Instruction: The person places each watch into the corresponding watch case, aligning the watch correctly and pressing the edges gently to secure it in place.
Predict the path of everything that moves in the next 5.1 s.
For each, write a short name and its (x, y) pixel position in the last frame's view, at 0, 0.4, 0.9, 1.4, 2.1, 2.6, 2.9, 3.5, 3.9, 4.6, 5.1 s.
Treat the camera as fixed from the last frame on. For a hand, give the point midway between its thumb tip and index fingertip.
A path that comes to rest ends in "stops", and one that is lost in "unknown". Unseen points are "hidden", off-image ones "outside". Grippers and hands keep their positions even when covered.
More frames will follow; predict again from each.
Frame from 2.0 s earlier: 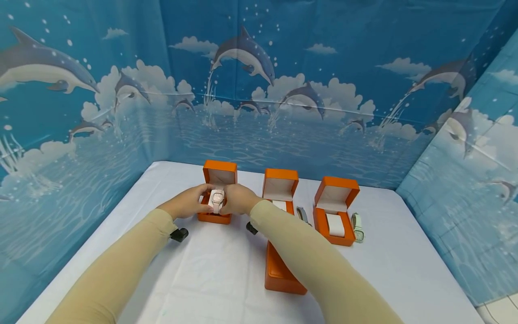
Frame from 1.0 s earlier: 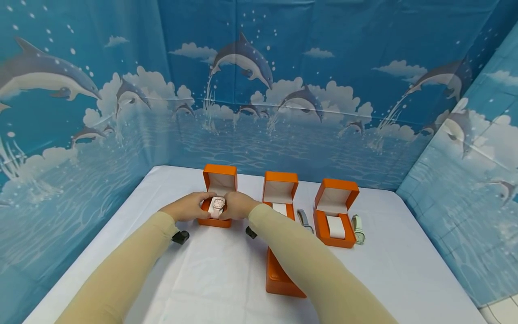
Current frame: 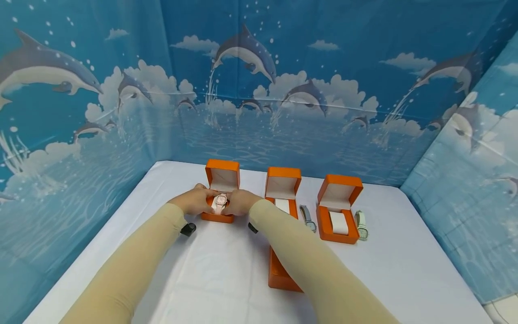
left hand: (226, 204) (227, 204) (226, 203) (226, 204) (227, 203) (225, 200) (220, 189) (214, 160) (219, 160) stops
right hand: (230, 206) (230, 206) (230, 206) (231, 208) (230, 204) (234, 203) (242, 202) (246, 168) (242, 163) stops

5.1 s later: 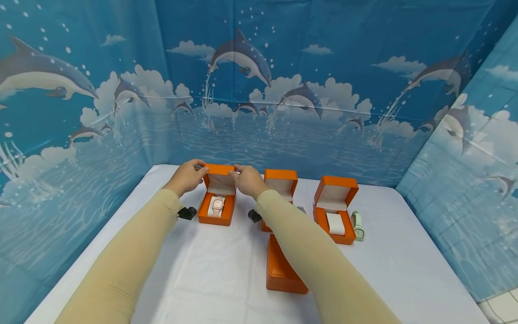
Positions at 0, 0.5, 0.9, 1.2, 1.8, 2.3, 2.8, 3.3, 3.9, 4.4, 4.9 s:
left hand: (216, 167) (215, 168) (215, 169) (215, 171) (214, 175) (213, 177) (214, 180) (214, 186) (213, 191) (213, 197) (213, 198)
right hand: (238, 168) (238, 170) (237, 171) (237, 173) (236, 176) (235, 180) (233, 185) (233, 191) (234, 197) (235, 205) (236, 207)

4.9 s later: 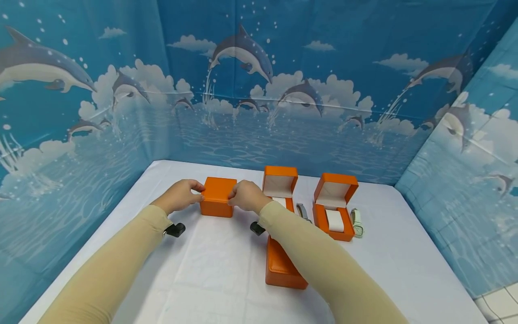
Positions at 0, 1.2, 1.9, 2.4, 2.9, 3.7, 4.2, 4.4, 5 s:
grey-blue wristwatch: (302, 212) (302, 212) (302, 212) (302, 212) (302, 212) (317, 214) stops
left hand: (213, 194) (234, 184) (268, 193) (281, 203) (288, 205) (286, 208) stops
right hand: (236, 203) (256, 189) (295, 194) (313, 215) (316, 225) (316, 228) (315, 227) (314, 227) (311, 224)

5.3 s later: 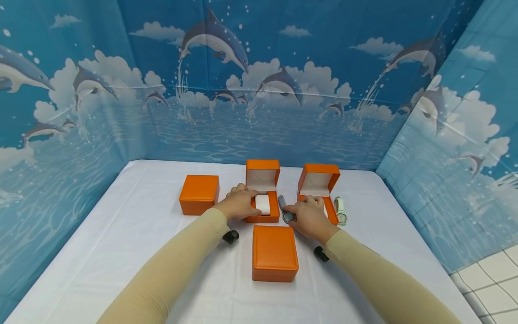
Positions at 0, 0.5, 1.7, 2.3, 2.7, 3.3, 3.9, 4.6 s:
grey-blue wristwatch: (287, 213) (287, 213) (290, 213) (290, 213) (290, 212) (291, 209) (291, 204) (287, 202)
right hand: (294, 217) (294, 218) (296, 219) (295, 218) (296, 217) (297, 215) (297, 210) (293, 206)

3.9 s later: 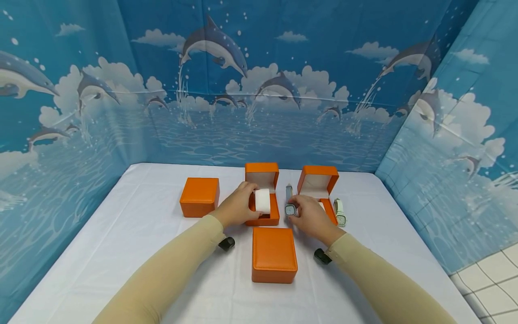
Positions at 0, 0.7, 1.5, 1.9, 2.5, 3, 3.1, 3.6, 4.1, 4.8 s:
grey-blue wristwatch: (290, 206) (286, 203) (282, 205) (282, 204) (280, 204) (281, 203) (281, 202) (283, 197) stops
white watch cushion: (262, 201) (264, 198) (267, 196) (267, 193) (267, 191) (268, 193) (268, 193) (269, 199) stops
left hand: (269, 201) (271, 198) (273, 196) (273, 193) (274, 191) (274, 193) (275, 193) (276, 199) (276, 201) (274, 197)
right hand: (296, 212) (292, 208) (287, 208) (287, 207) (287, 205) (287, 203) (288, 202) (289, 198) stops

